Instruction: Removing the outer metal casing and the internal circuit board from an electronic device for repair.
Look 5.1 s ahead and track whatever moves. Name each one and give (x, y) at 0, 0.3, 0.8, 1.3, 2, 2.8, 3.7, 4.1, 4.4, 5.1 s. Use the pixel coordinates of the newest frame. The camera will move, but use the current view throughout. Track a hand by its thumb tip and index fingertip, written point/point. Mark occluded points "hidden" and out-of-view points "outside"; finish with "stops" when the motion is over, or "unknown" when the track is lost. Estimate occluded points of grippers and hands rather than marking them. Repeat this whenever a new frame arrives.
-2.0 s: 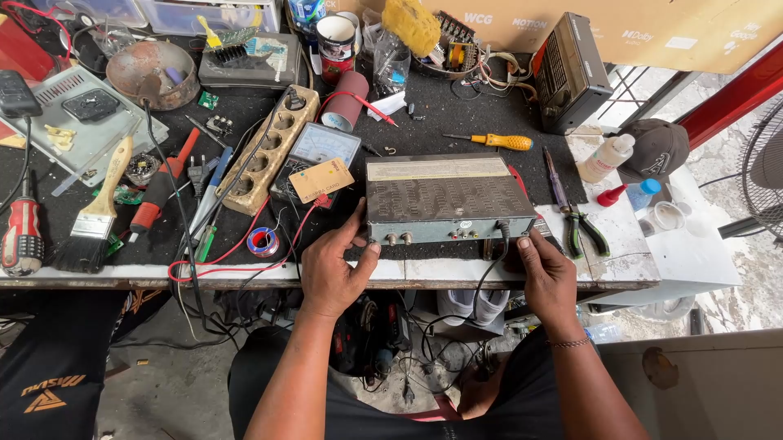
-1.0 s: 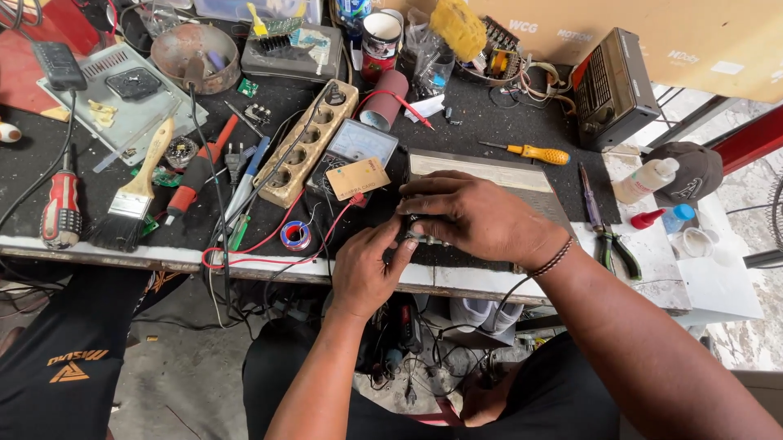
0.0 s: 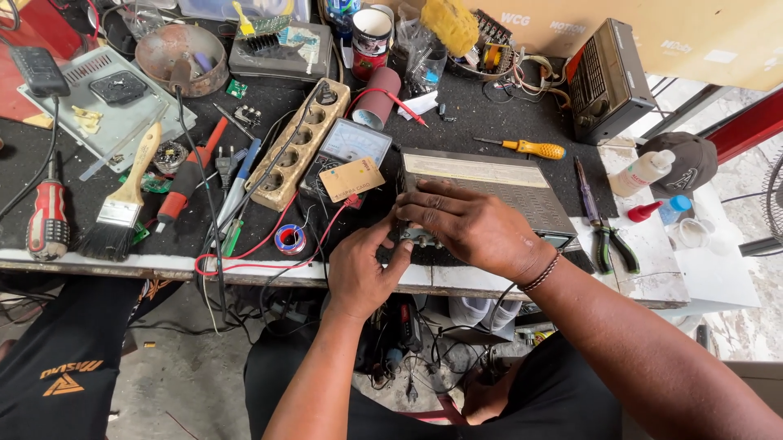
perforated metal cover: (482, 189) (486, 191) (487, 202) (489, 199) (599, 105) (493, 105) (511, 126) stops
metal device chassis with main board: (471, 238) (472, 243) (476, 249) (467, 251) (474, 211) (474, 208) (480, 219) (472, 231) (464, 255) (465, 263)
small brown circuit board: hidden hidden hidden hidden (521, 216) (521, 216) (521, 216) (520, 224) (508, 230) (509, 231)
left hand: (410, 245)/(398, 212) (410, 249)/(400, 215) (420, 248)/(394, 197) (422, 243)/(393, 194) (422, 243)/(411, 203) (420, 243)/(401, 203) (432, 264)/(400, 196) (443, 287)/(383, 203) (453, 341)/(378, 255) (443, 220)/(472, 202)
right hand: (412, 225)/(396, 212) (421, 228)/(404, 218) (416, 244)/(402, 231) (474, 221)/(446, 201) (631, 96)/(631, 82) (510, 102)/(493, 105) (546, 219)/(544, 204) (540, 226)/(539, 203) (526, 228)/(517, 208) (530, 232)/(527, 216)

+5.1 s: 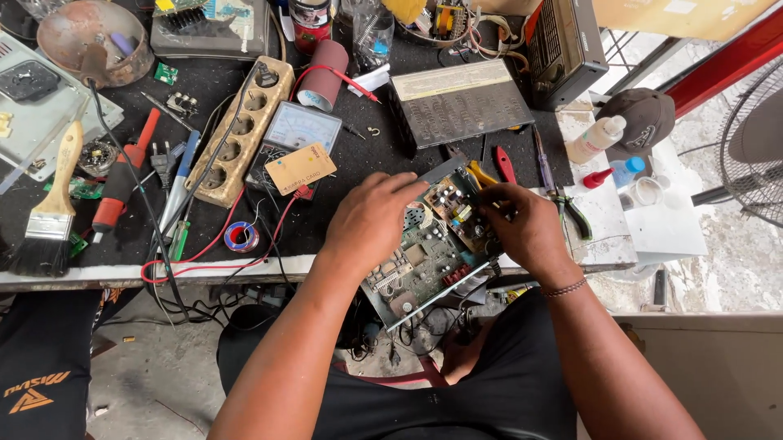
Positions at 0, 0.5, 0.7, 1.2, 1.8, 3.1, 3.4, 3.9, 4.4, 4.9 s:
small brown circuit board: (462, 213) (444, 193) (446, 196) (450, 205) (454, 208) (455, 207) (455, 205) (457, 199) (458, 184) (456, 179)
left hand: (396, 206)/(425, 185) (391, 200)/(409, 170) (390, 202)/(406, 176) (391, 205)/(416, 187) (408, 211)/(418, 196) (440, 222)/(439, 169) (439, 221)/(435, 170) (438, 216)/(429, 164) (435, 206)/(425, 155) (434, 201)/(423, 156)
right hand: (485, 211)/(481, 194) (426, 218)/(418, 203) (418, 219)/(410, 208) (445, 201)/(442, 185) (450, 236)/(459, 200) (466, 240)/(472, 197) (490, 248)/(487, 213) (500, 219)/(505, 192) (510, 193)/(505, 166) (513, 205)/(504, 168)

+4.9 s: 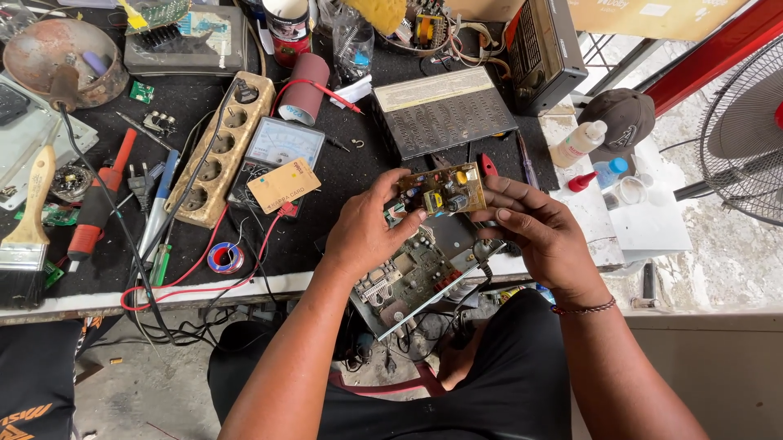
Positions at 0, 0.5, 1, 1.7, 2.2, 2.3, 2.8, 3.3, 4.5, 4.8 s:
small brown circuit board: (442, 192) (443, 192) (443, 196) (469, 181) (463, 185) stops
green and black wire cutters: (555, 220) (555, 220) (555, 220) (555, 220) (555, 220) (555, 220) (555, 220) (563, 197) hidden hidden
left hand: (421, 215)/(408, 170) (429, 215)/(406, 174) (431, 216)/(408, 174) (400, 220)/(412, 206) (412, 229)/(416, 216) (414, 229)/(414, 218) (413, 232)/(423, 211) (407, 221)/(411, 221) (409, 221)/(406, 217) (408, 221)/(405, 217)
right hand: (499, 217)/(489, 180) (486, 211)/(487, 179) (467, 208)/(481, 170) (487, 179)/(502, 151) (494, 183)/(506, 165) (489, 194)/(491, 183) (547, 181)/(551, 174) (556, 207)/(554, 192) (441, 226)/(428, 206) (447, 229)/(428, 206)

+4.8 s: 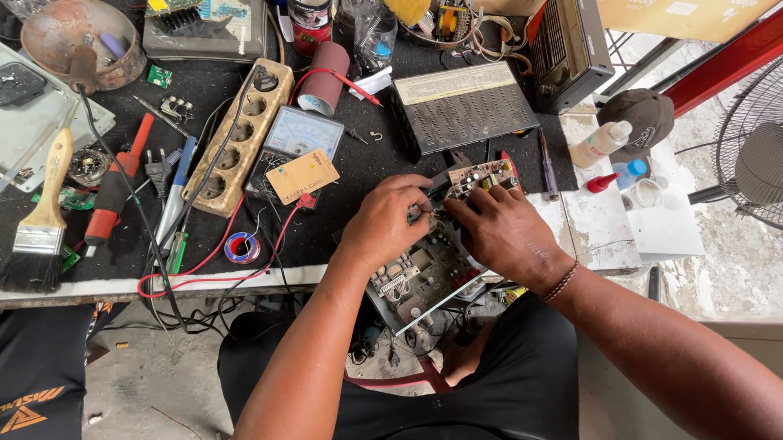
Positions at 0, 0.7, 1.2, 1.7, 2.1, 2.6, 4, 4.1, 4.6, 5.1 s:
green and black wire cutters: hidden (471, 205) (467, 190) (568, 187) (546, 195) (523, 239) (571, 225) stops
left hand: (427, 216)/(424, 212) (423, 211)/(419, 205) (433, 199)/(434, 194) (433, 219)/(431, 208) (429, 228)/(444, 209) (440, 231)/(457, 222) (431, 213)/(451, 185) (429, 210)/(447, 184) (446, 257)/(450, 184) (448, 249)/(445, 180)
right hand: (467, 226)/(448, 202) (458, 223)/(459, 191) (437, 208)/(440, 185) (547, 192)/(558, 173) (523, 207)/(530, 182) (503, 246)/(516, 223) (457, 234)/(463, 230) (450, 234)/(460, 233) (448, 228)/(460, 230) (446, 227)/(457, 230)

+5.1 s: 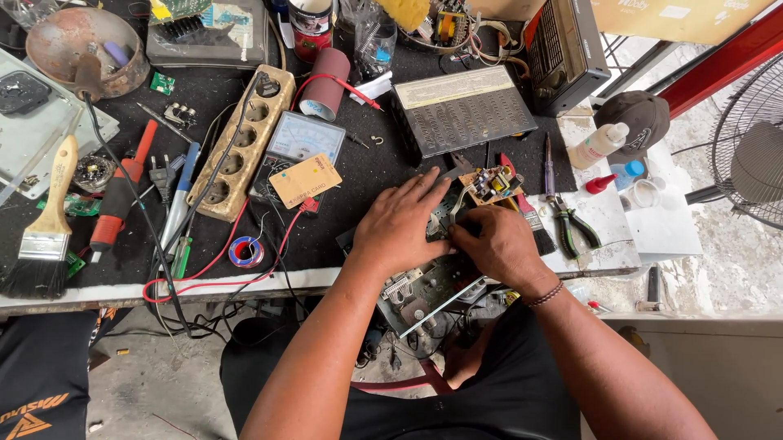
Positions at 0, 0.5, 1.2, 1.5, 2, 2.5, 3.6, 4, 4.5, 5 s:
metal device chassis with main board: (431, 262) (430, 261) (431, 261) (431, 261) (429, 260) (431, 261) (431, 244) (422, 235) stops
left hand: (450, 250)/(446, 182) (450, 250)/(450, 185) (443, 253)/(449, 179) (443, 254)/(450, 179) (444, 251)/(452, 178) (443, 249)/(453, 179) (422, 192)/(436, 172) (422, 186)/(439, 164) (447, 222)/(444, 218) (449, 223)/(440, 219)
right hand: (447, 229)/(459, 232) (448, 229)/(456, 230) (447, 232)/(455, 230) (450, 229)/(456, 228) (453, 232)/(460, 234) (452, 229)/(459, 233) (486, 281)/(480, 260) (470, 289)/(469, 262) stops

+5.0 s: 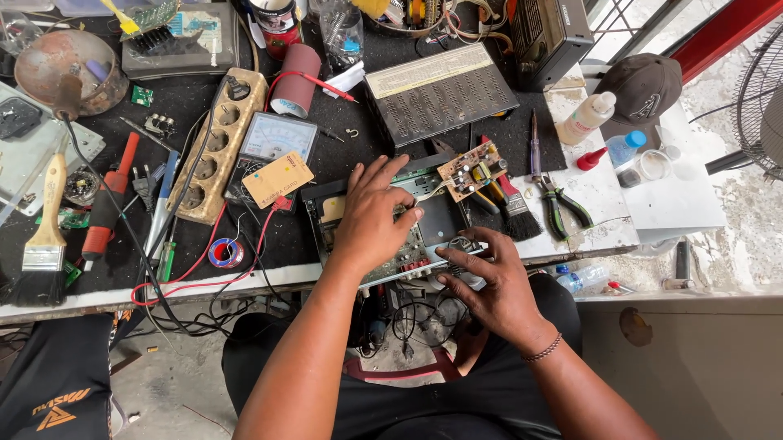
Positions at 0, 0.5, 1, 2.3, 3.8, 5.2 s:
green and black wire cutters: (559, 207) (559, 207) (559, 207) (559, 207) (559, 207) (477, 232)
right hand: (442, 275)/(440, 249) (438, 247)/(438, 238) (423, 233)/(423, 223) (423, 233)/(421, 219) (423, 230)/(415, 222) (463, 246)/(473, 211)

